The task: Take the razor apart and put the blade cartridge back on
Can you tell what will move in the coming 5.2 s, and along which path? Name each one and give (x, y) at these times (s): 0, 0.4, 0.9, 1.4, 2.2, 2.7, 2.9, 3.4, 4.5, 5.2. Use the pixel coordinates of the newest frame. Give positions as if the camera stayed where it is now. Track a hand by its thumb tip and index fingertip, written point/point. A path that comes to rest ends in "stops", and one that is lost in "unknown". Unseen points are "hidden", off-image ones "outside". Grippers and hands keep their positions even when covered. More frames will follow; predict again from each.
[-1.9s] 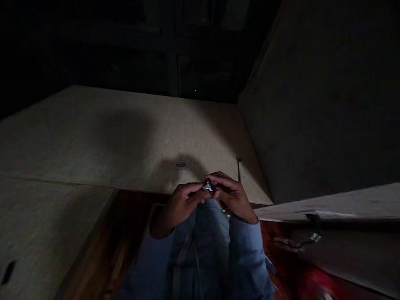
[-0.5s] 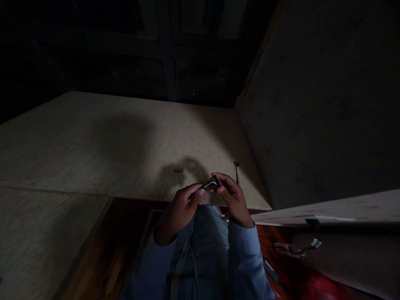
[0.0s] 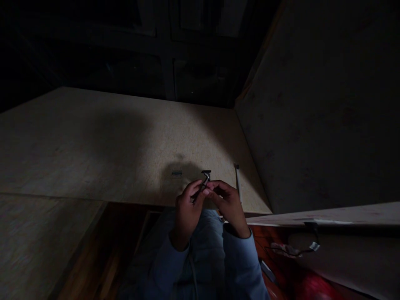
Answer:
silver and black razor handle: (201, 189) (205, 189) (212, 184) (225, 185) (258, 176) (254, 178) (255, 178) (255, 178) (251, 182) (252, 181)
dark razor cartridge: (206, 172) (217, 170) (226, 166) (236, 167) (257, 165) (251, 167) (251, 167) (251, 168) (248, 172) (248, 172)
left hand: (205, 190)/(202, 181) (208, 192)/(209, 184) (208, 192)/(209, 188) (211, 194)/(213, 193) (203, 190)/(205, 190) (202, 190)/(204, 190) (202, 190)/(205, 190) (202, 190)/(205, 190) (199, 190)/(202, 189) (179, 177)/(176, 166)
right hand: (205, 191)/(205, 188) (212, 182)/(212, 188) (220, 179)/(218, 183) (223, 185)/(221, 188) (255, 178)/(252, 184) (254, 182)/(251, 184) (253, 182)/(251, 184) (253, 182)/(250, 179) (251, 185)/(252, 183) (251, 186)/(254, 182)

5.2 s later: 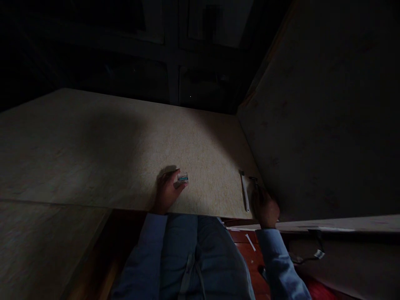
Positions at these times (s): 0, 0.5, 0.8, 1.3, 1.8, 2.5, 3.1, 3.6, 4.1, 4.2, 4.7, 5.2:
silver and black razor handle: (257, 187) (258, 189) (258, 190) (208, 195) (205, 193) (201, 208) (197, 198) (206, 188) (206, 183) stops
dark razor cartridge: (253, 178) (253, 178) (254, 177) (203, 180) (209, 189) (210, 196) (220, 196) (235, 190) (260, 192) (262, 192) (276, 195) (267, 194)
white toothbrush: (245, 192) (245, 192) (245, 192) (245, 192) (245, 192) (245, 192) (245, 192) (245, 192) (245, 192) (245, 192) (244, 181) (227, 197)
left hand: (185, 183)/(181, 171) (184, 184)/(182, 174) (185, 184)/(181, 173) (210, 190)/(207, 189) (206, 192)/(206, 195) (205, 195)/(205, 209) (199, 188)/(202, 192) (209, 187)/(210, 184) (208, 183)/(205, 178) (211, 182)/(208, 176) (245, 185)/(242, 186) (235, 193)/(230, 194)
right hand: (257, 193)/(258, 188) (257, 192)/(259, 188) (259, 195)/(256, 194) (207, 203)/(206, 196) (212, 193)/(208, 190) (212, 202)/(209, 192) (219, 202)/(219, 191) (237, 195)/(233, 188) (268, 195)/(253, 191) (270, 195)/(254, 191) (285, 199)/(269, 193) (275, 198)/(260, 191)

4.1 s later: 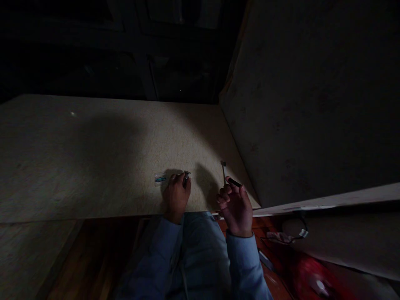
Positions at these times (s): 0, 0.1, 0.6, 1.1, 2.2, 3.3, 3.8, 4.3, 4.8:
dark razor cartridge: (234, 182) (236, 183) (250, 184) (239, 184) (179, 178) (192, 179) (181, 183) (175, 190) (175, 195)
white toothbrush: (224, 174) (224, 174) (225, 172) (202, 193) (163, 188) (180, 192) (156, 197) (152, 195) (153, 194)
left hand: (187, 179)/(186, 174) (189, 179)/(187, 172) (227, 177)/(224, 178) (211, 187)/(207, 188) (171, 192)/(173, 175) (184, 194)/(189, 182) (178, 189)/(179, 193) (169, 184)/(167, 196) (168, 184)/(173, 195)
right hand: (242, 185)/(228, 182) (244, 185)/(229, 182) (258, 187)/(244, 183) (246, 188)/(234, 182) (178, 186)/(177, 172) (191, 185)/(190, 173) (177, 194)/(179, 179) (184, 190)/(178, 187) (176, 206)/(174, 191)

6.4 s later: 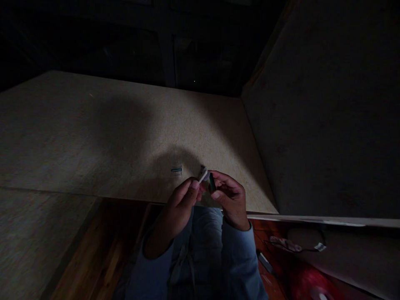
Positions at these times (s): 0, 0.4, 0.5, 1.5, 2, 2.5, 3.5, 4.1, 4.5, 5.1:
dark razor cartridge: (212, 183) (215, 182) (216, 181) (215, 185) (220, 180) (243, 190) (262, 182) stops
white toothbrush: (200, 181) (205, 184) (207, 185) (205, 182) (215, 191) (221, 207) (238, 192) (233, 188) (228, 197) (223, 190)
left hand: (198, 181)/(203, 196) (205, 182)/(206, 198) (206, 185)/(208, 200) (206, 182)/(204, 197) (216, 191)/(212, 208) (230, 188)/(227, 191) (239, 192)/(235, 196) (235, 189)/(235, 194) (231, 187)/(228, 183) (227, 184)/(222, 179)
right hand: (210, 193)/(211, 174) (212, 190)/(213, 171) (215, 188)/(215, 170) (217, 194)/(210, 176) (220, 188)/(216, 172) (241, 196)/(242, 186) (264, 189)/(257, 179) (266, 191)/(261, 185) (231, 203)/(228, 192) (224, 201)/(220, 193)

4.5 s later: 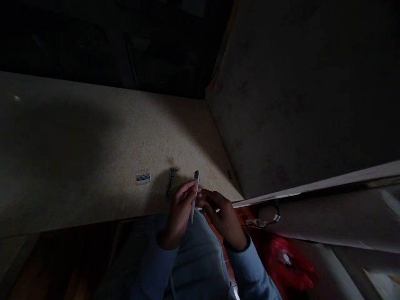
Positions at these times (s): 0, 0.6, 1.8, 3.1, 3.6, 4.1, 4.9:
razor cartridge with teal strip: (143, 178) (143, 178) (143, 178) (143, 178) (143, 178) (146, 182) (156, 181)
white toothbrush: (194, 197) (190, 190) (224, 177) (224, 181) stops
left hand: (198, 186)/(197, 182) (194, 184)/(190, 180) (186, 187)/(187, 184) (172, 186)/(169, 180) (148, 185)/(144, 170) (149, 188)/(141, 171) (151, 189)/(147, 173)
right hand: (201, 201)/(199, 191) (194, 200)/(191, 193) (226, 185)/(226, 182) (186, 196)/(183, 193) (183, 193)/(179, 190) (148, 184)/(142, 179) (155, 184)/(154, 184)

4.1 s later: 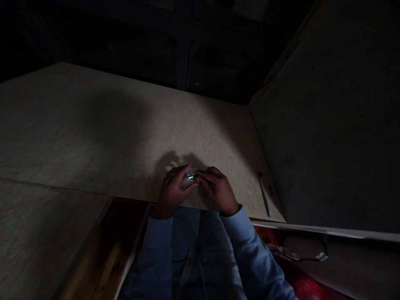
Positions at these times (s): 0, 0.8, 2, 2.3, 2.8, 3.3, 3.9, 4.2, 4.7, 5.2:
silver and black razor handle: (208, 181) (208, 181) (212, 176) (208, 184) (210, 185) (203, 180) (206, 183) (211, 188) (219, 197) (229, 190)
razor cartridge with teal strip: (192, 176) (202, 178) (234, 180) (234, 183) (225, 188) (215, 188) (226, 182) (231, 179) (233, 184) (235, 185)
left hand: (194, 182)/(192, 165) (194, 183)/(193, 168) (210, 182)/(214, 174) (214, 187)/(214, 186) (229, 189)/(228, 186) (221, 181)/(215, 185) (205, 171)/(218, 177) (211, 175)/(215, 193) (226, 185)/(225, 200) (230, 191)/(227, 204)
right hand: (198, 179)/(192, 173) (206, 180)/(204, 181) (238, 183)/(236, 180) (237, 187)/(238, 183) (227, 194)/(229, 191) (217, 198)/(220, 179) (223, 187)/(228, 177) (237, 184)/(226, 175) (244, 193)/(231, 178) (248, 195)/(229, 178)

